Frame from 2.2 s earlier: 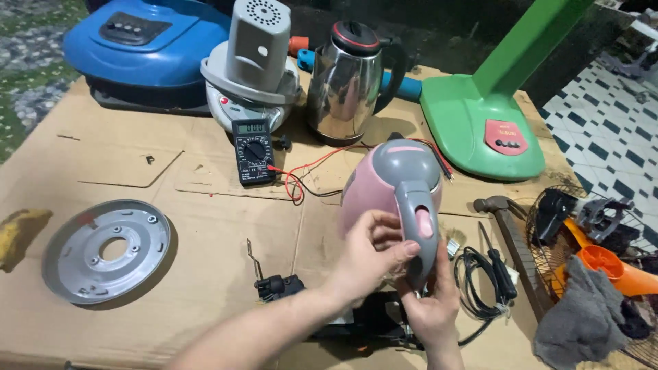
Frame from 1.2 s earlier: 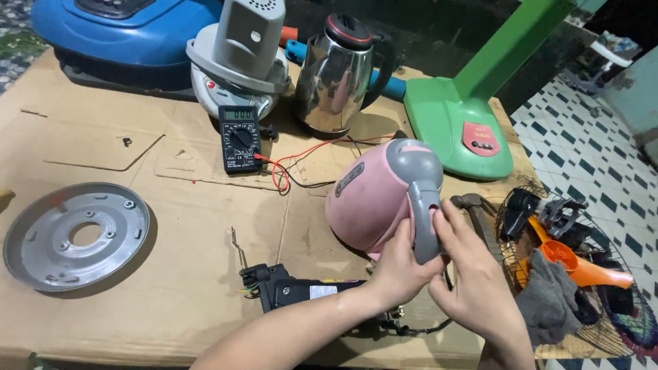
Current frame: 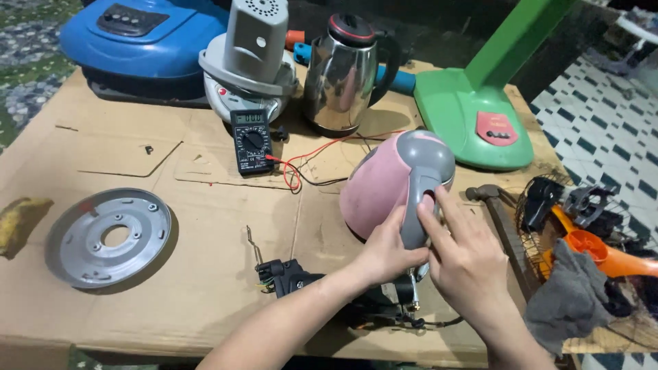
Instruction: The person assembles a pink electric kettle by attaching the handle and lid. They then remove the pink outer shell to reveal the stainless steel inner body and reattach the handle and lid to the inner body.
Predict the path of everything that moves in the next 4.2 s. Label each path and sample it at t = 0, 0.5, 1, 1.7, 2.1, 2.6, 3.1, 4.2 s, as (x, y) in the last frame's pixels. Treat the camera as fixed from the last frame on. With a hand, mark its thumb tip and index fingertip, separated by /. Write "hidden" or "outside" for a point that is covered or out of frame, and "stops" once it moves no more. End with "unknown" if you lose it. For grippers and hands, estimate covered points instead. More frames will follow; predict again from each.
electric kettle with grey handle and lid: (397, 188) (394, 185) (398, 188) (402, 163) (394, 166) (395, 169) (409, 166) (404, 176)
pink outer kettle shell: (373, 193) (368, 192) (372, 194) (375, 162) (371, 169) (370, 169) (420, 179) (396, 192)
left hand: (433, 254)/(423, 222) (448, 230)/(431, 213) (434, 240)/(429, 221) (412, 214)/(404, 199) (413, 220)/(405, 209) (425, 211)/(411, 201) (408, 172)/(397, 188) (445, 160)/(471, 157)
right hand: (439, 234)/(420, 204) (441, 220)/(426, 195) (445, 230)/(446, 204) (414, 194)/(419, 173) (404, 195)/(418, 180) (411, 185)/(434, 163) (396, 204)/(402, 187) (440, 207)/(484, 178)

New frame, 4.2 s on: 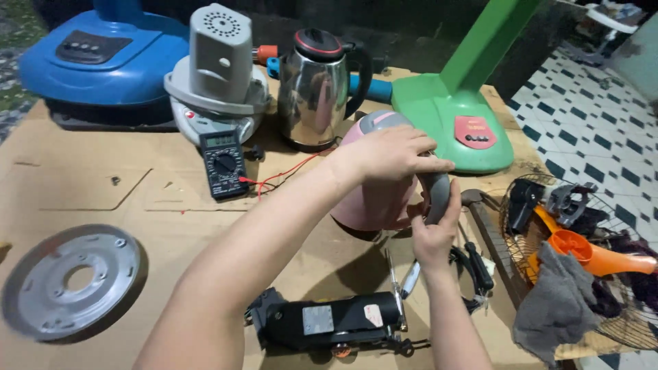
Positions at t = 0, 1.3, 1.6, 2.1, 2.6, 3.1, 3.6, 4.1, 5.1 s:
electric kettle with grey handle and lid: (382, 185) (349, 213) (332, 211) (330, 210) (340, 209) (340, 202) (337, 196) (335, 201) (343, 203)
pink outer kettle shell: (375, 202) (348, 236) (332, 234) (332, 233) (340, 231) (339, 220) (334, 214) (332, 220) (338, 222)
left hand: (422, 167)/(448, 163) (376, 203)/(402, 147) (357, 197)/(379, 136) (359, 189)/(376, 120) (356, 188)/(369, 107) (343, 173)/(363, 122) (324, 125)/(328, 114) (320, 123)/(328, 117) (331, 157)/(343, 129)
right hand: (422, 214)/(462, 182) (395, 207)/(405, 169) (374, 191)/(369, 162) (359, 188)/(353, 159) (370, 188)/(361, 148) (385, 197)/(386, 165) (387, 186)/(390, 159) (386, 193)/(390, 153) (394, 190)/(417, 144)

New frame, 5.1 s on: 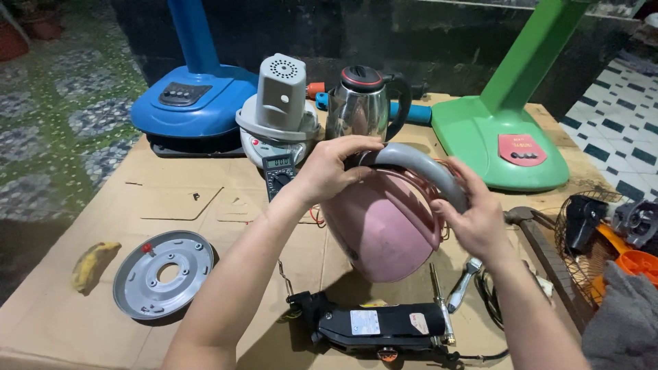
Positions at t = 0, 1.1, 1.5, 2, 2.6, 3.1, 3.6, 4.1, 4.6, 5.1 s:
electric kettle with grey handle and lid: (382, 211) (376, 202) (339, 204) (362, 205) (375, 209) (405, 237) (375, 217) (390, 223) (391, 223) (401, 237)
pink outer kettle shell: (378, 228) (372, 221) (334, 221) (358, 225) (355, 221) (381, 245) (353, 227) (384, 239) (388, 247) (393, 258)
left hand: (371, 169)/(382, 144) (375, 161)/(387, 127) (314, 167)/(312, 139) (350, 156)/(352, 127) (460, 216)/(462, 210) (507, 256)/(501, 238) (472, 232)/(464, 229) (461, 193)/(468, 189) (375, 216)/(427, 169) (420, 202)/(435, 182)
right hand: (431, 199)/(452, 156) (474, 235)/(476, 206) (435, 241)/(429, 226) (400, 205)/(412, 179) (440, 241)/(467, 230) (436, 236)/(448, 227) (453, 228)/(453, 222) (431, 199)/(438, 193) (438, 200)/(436, 195) (431, 193)/(437, 190)

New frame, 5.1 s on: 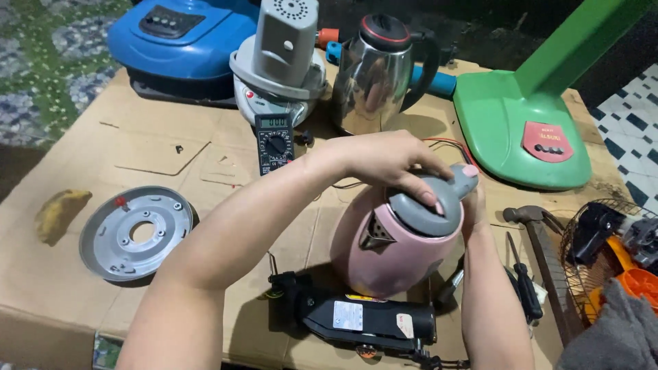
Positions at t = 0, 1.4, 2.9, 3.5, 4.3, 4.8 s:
electric kettle with grey handle and lid: (401, 231) (414, 224) (426, 207) (452, 218) (435, 216) (429, 223)
pink outer kettle shell: (389, 252) (425, 251) (401, 220) (427, 243) (406, 248) (390, 223)
left hand: (434, 206)/(455, 182) (399, 200)/(449, 156) (439, 172)/(430, 143) (446, 215)/(467, 194) (425, 233)/(409, 197) (400, 228)/(408, 173)
right hand: (442, 182)/(449, 180) (478, 200)/(482, 186) (446, 233)/(499, 209) (456, 258)/(512, 246) (448, 263)/(500, 243) (422, 271)/(475, 252)

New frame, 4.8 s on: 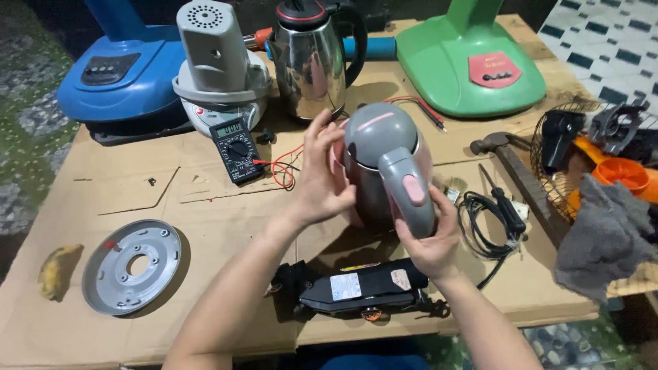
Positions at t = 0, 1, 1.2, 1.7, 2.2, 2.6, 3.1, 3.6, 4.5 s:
electric kettle with grey handle and lid: (385, 173) (403, 161) (400, 153) (366, 150) (355, 151) (343, 144) (331, 152) (345, 178) (344, 169)
pink outer kettle shell: (350, 185) (382, 160) (382, 146) (379, 164) (364, 168) (354, 157) (338, 165) (351, 200) (355, 184)
left hand: (357, 185)/(343, 131) (396, 198)/(378, 130) (398, 197)/(388, 125) (336, 143)/(323, 127) (333, 157)/(312, 122) (310, 145)/(301, 112) (297, 148)/(280, 116) (293, 190)/(287, 151) (326, 167)/(302, 139)
right hand: (397, 221)/(437, 188) (417, 201)/(458, 167) (403, 190)/(447, 157) (319, 215)/(314, 177) (354, 182)/(391, 101) (351, 177)/(378, 93) (334, 196)/(353, 114) (358, 218)/(395, 163) (368, 213)/(407, 151)

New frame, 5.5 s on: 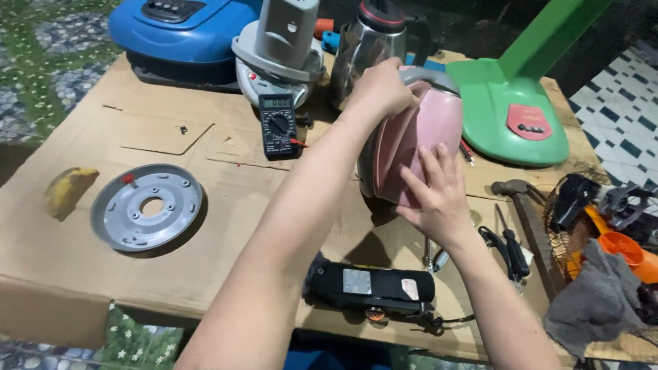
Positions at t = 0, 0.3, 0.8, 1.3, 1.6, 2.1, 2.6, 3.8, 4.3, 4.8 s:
electric kettle with grey handle and lid: (414, 139) (415, 128) (395, 168) (379, 161) (355, 183) (344, 202) (344, 202) (309, 175) (319, 183) (365, 179)
pink outer kettle shell: (430, 139) (436, 126) (427, 156) (418, 166) (414, 200) (404, 220) (409, 223) (382, 160) (397, 180) (437, 180)
left hand: (414, 99)/(401, 78) (415, 89)/(419, 43) (398, 114)/(395, 110) (373, 116)/(376, 86) (327, 142)/(336, 100) (304, 171)/(325, 123) (321, 162)/(321, 122) (287, 139)/(281, 114) (284, 143)/(279, 113) (322, 137)/(326, 98)
right hand: (397, 207)/(404, 169) (417, 191)/(428, 158) (443, 194)/(445, 169) (440, 200)/(457, 177) (443, 238)/(473, 196) (433, 261)/(464, 216) (429, 256)/(461, 217) (444, 193)/(413, 145) (444, 208)/(428, 164) (472, 208)/(472, 180)

